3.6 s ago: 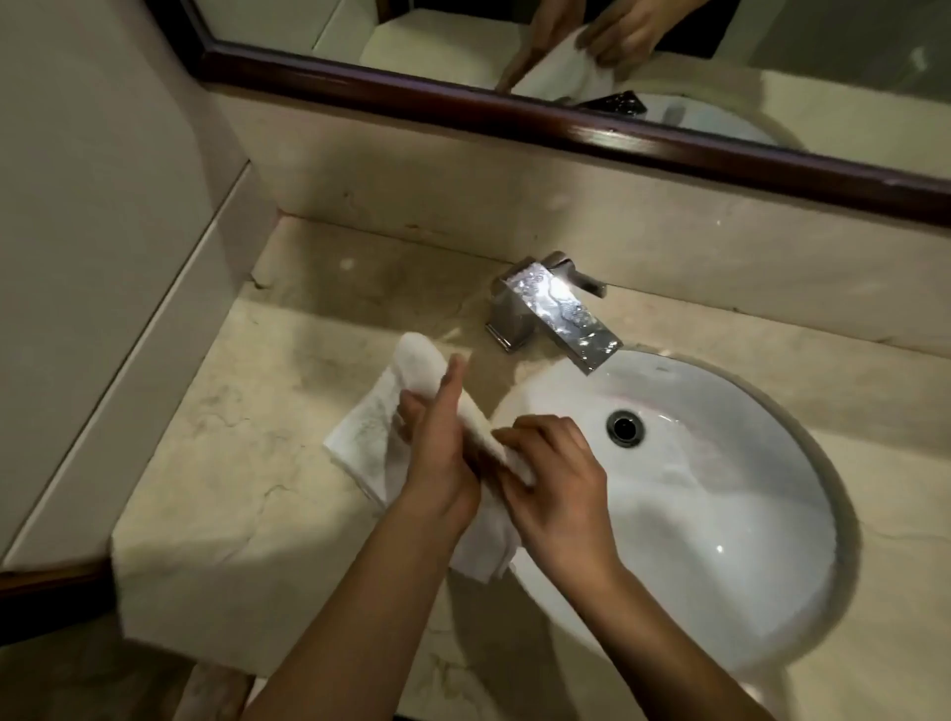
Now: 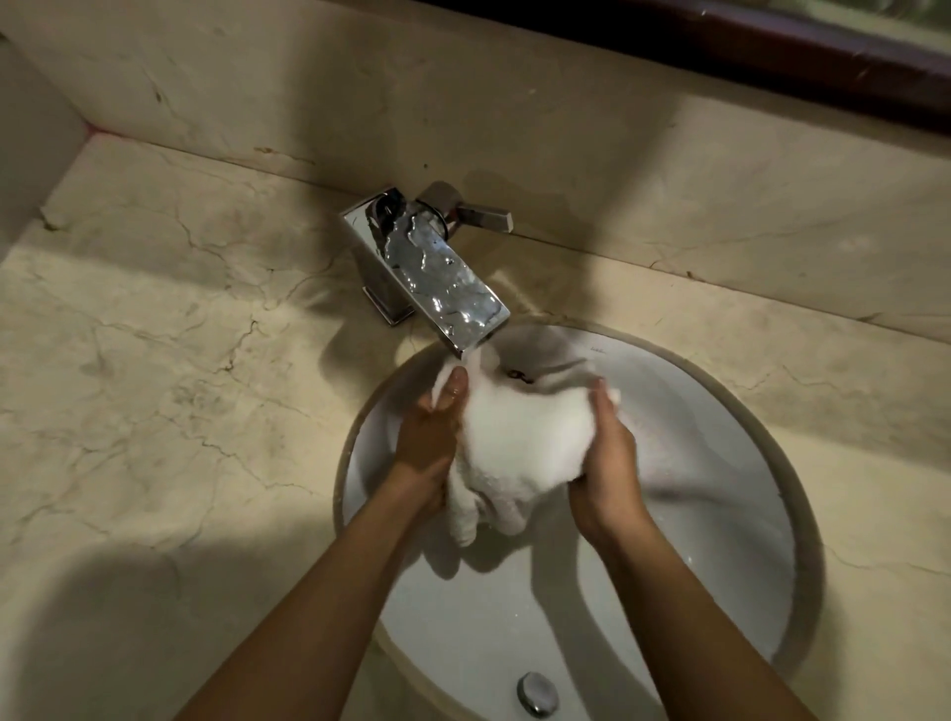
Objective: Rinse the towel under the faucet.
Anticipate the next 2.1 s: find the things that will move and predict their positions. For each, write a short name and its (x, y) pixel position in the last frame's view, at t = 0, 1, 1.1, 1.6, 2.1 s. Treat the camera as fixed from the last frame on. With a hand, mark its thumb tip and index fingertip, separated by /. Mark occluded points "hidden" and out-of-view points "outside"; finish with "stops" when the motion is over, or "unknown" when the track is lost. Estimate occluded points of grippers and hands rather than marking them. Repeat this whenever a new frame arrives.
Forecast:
white towel: (520, 442) (504, 420) (512, 427) (513, 451) (530, 444)
left hand: (462, 373)/(479, 380) (551, 427)/(500, 400) (520, 406)/(506, 397) (440, 392)/(484, 392) (477, 395)/(466, 399)
right hand: (584, 384)/(553, 390) (529, 394)/(508, 390) (542, 392)/(520, 388) (556, 394)/(527, 413) (597, 378)/(564, 378)

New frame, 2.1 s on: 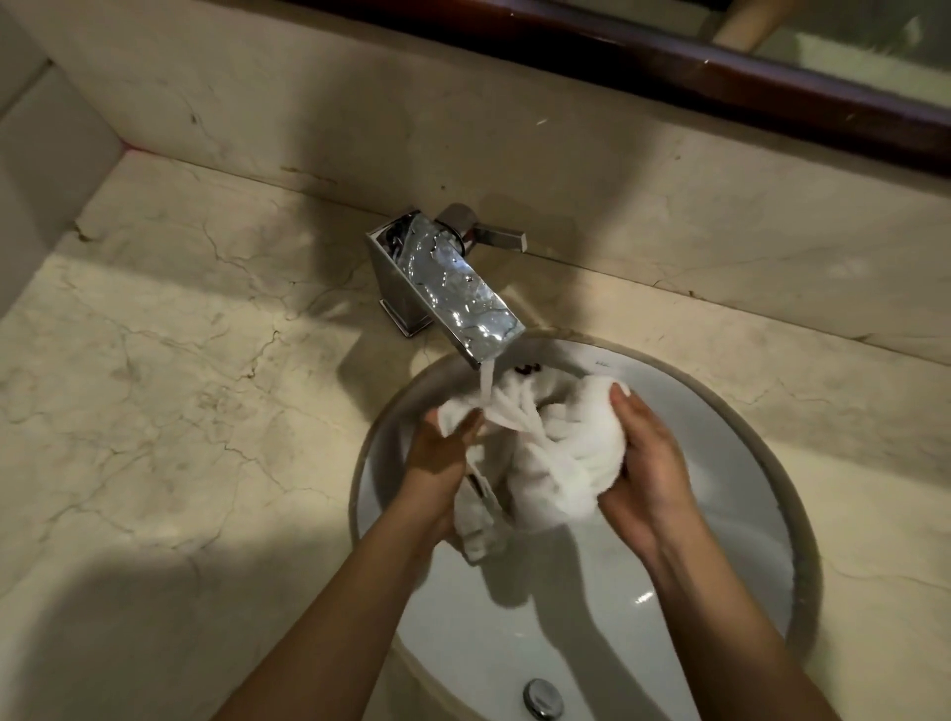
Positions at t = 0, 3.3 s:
white towel: (538, 453) (505, 466)
left hand: (487, 406)/(475, 410) (492, 383)/(496, 397)
right hand: (603, 391)/(571, 391) (530, 350)/(521, 375)

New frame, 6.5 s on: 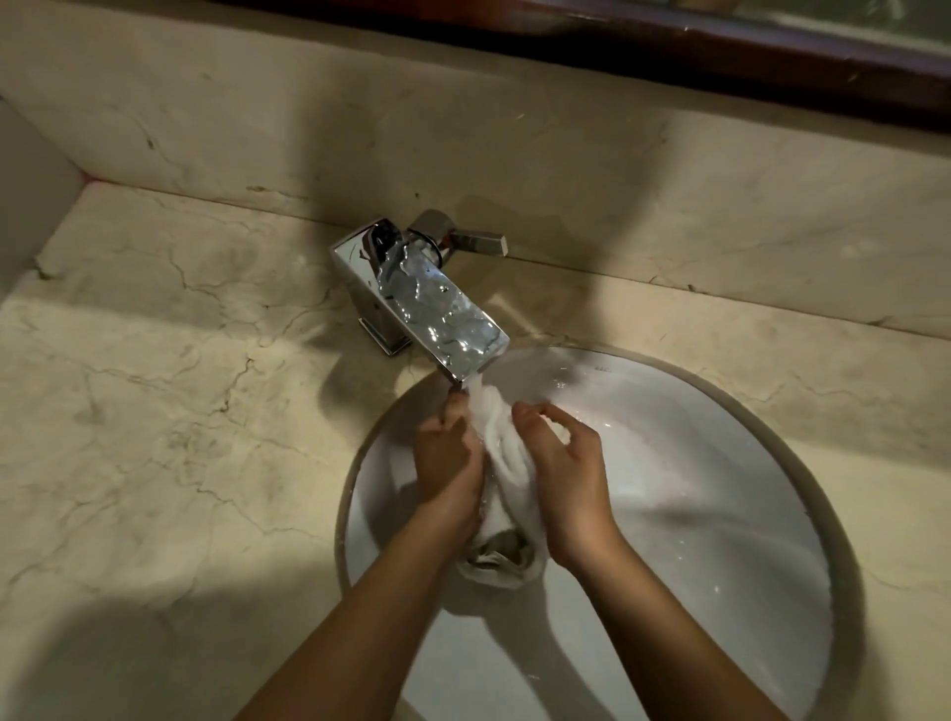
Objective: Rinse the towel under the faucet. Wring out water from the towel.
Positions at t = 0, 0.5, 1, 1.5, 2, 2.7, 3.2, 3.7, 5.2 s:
white towel: (505, 483) (492, 480) (495, 504) (517, 450) (536, 468) (615, 476) (624, 467) (586, 438) (635, 491)
right hand: (517, 403)/(509, 439) (496, 374)/(488, 393) (504, 384)/(501, 417) (505, 298)/(497, 220) (549, 322)/(537, 305) (699, 360)/(714, 371) (763, 326)/(789, 377) (700, 407)/(694, 417) (638, 556)/(640, 461)

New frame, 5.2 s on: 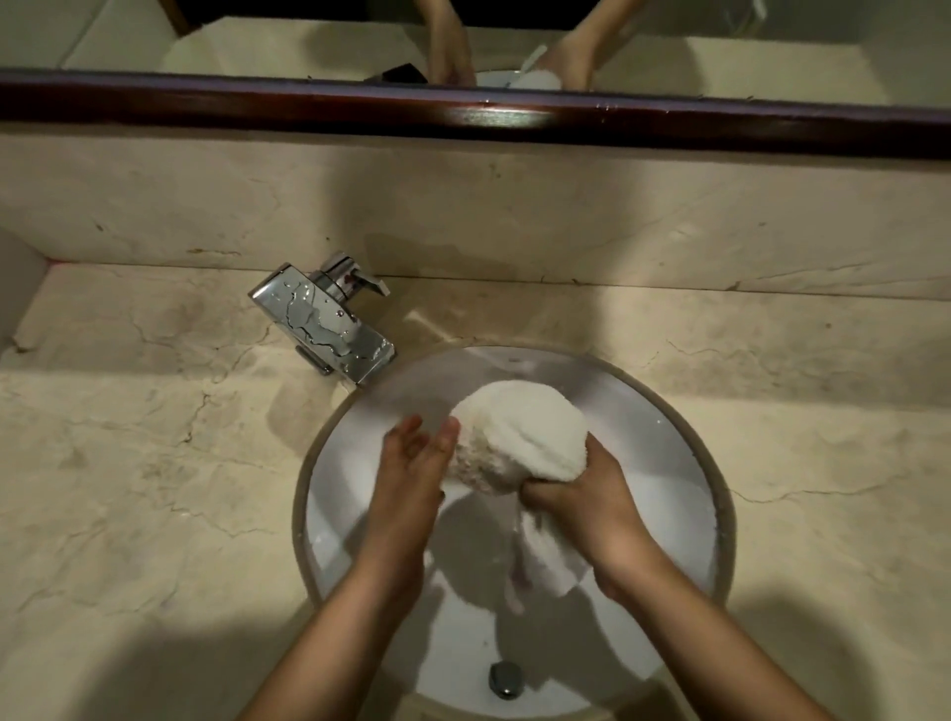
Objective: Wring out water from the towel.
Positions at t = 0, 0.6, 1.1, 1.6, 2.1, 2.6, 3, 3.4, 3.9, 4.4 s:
white towel: (523, 453) (507, 488) (505, 494) (519, 501) (496, 514) (497, 504) (494, 513) (483, 511) (473, 506) (480, 494)
left hand: (454, 420)/(426, 413) (500, 409)/(485, 386) (493, 410)/(472, 382) (512, 427)/(472, 376) (522, 430)/(507, 453) (484, 421)/(482, 417) (487, 421)/(489, 428) (482, 432)/(465, 403) (475, 421)/(407, 421) (463, 436)/(443, 430)
right hand: (528, 504)/(529, 429) (495, 560)/(513, 465) (494, 575)/(491, 538) (518, 568)/(504, 486) (572, 546)/(527, 497) (499, 587)/(498, 506) (487, 607)/(466, 545) (481, 577)/(479, 516) (550, 554)/(529, 495) (505, 525)/(506, 466)

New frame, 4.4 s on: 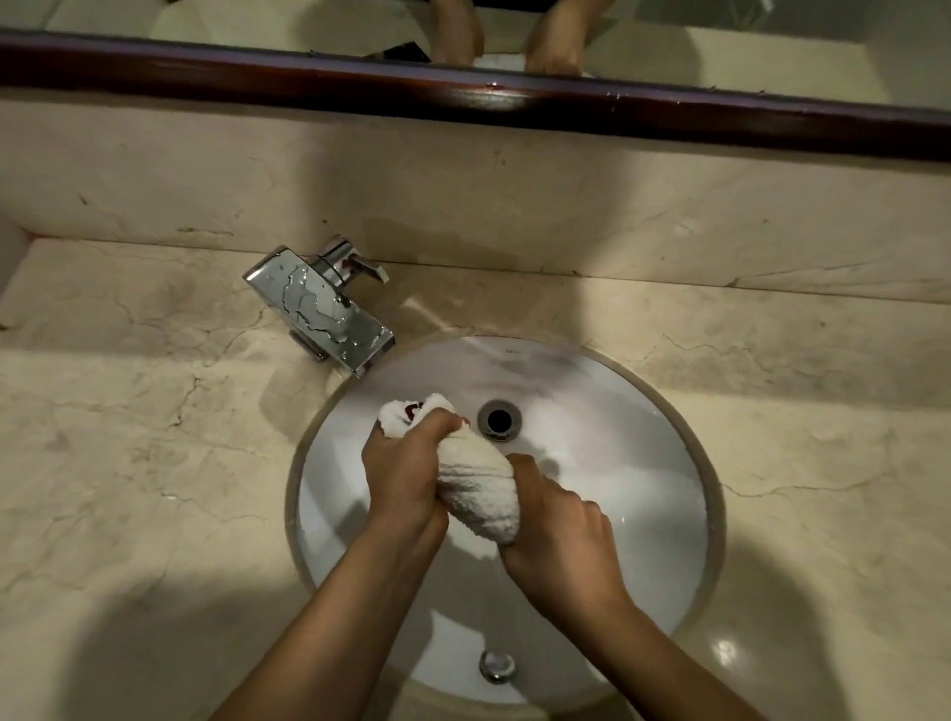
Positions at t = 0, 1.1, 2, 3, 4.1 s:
white towel: (475, 483) (503, 493) (600, 476) (591, 301) (497, 383)
left hand: (459, 425)/(439, 419) (502, 410)/(486, 361) unknown
right hand: (500, 514)/(503, 456) (500, 602)/(490, 532) outside/(600, 615) (555, 592)/(634, 519) (406, 615)/(465, 565)

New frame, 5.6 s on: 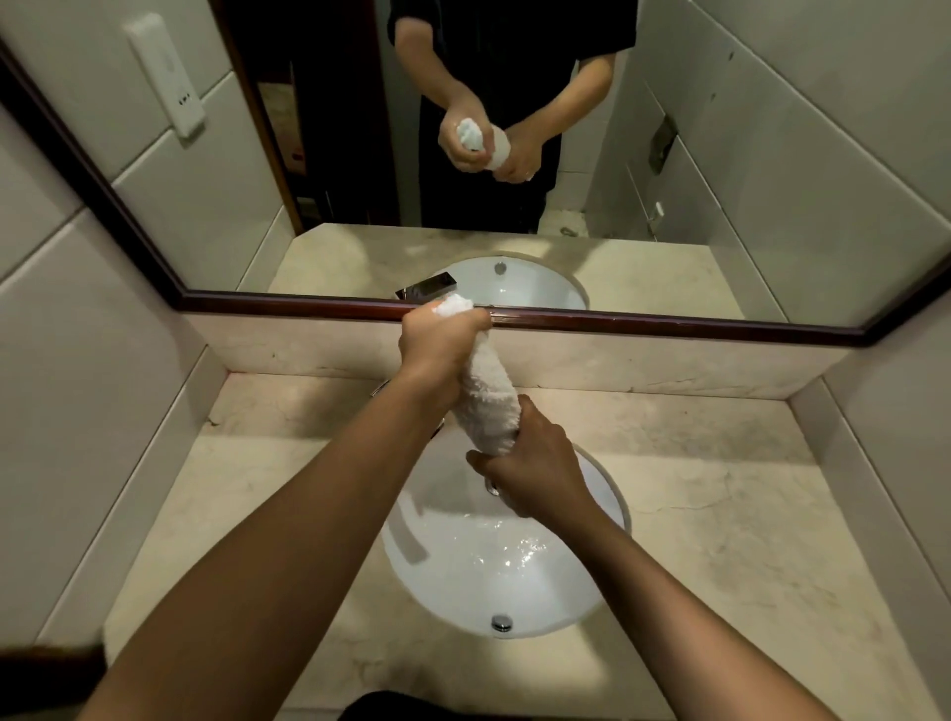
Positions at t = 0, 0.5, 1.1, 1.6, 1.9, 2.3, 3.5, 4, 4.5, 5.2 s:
white towel: (487, 394) (485, 417) (485, 427) (497, 421) (495, 422) (495, 426) (496, 416) (492, 431) (496, 440) (497, 421)
left hand: (496, 320)/(474, 317) (494, 326)/(481, 336) (486, 315)/(483, 347) (513, 340)/(465, 335) (509, 349)/(485, 353) (503, 360)/(492, 356) (534, 307)/(465, 297) (501, 313)/(491, 347) (498, 323)/(487, 360) (506, 341)/(462, 338)
right hand: (475, 452)/(497, 406) (466, 479)/(487, 460) (486, 505)/(477, 484) (478, 474)/(500, 427) (470, 468)/(504, 432) (481, 480)/(492, 454) (485, 476)/(487, 456) (476, 494)/(494, 476) (490, 522)/(474, 499) (504, 471)/(517, 434)

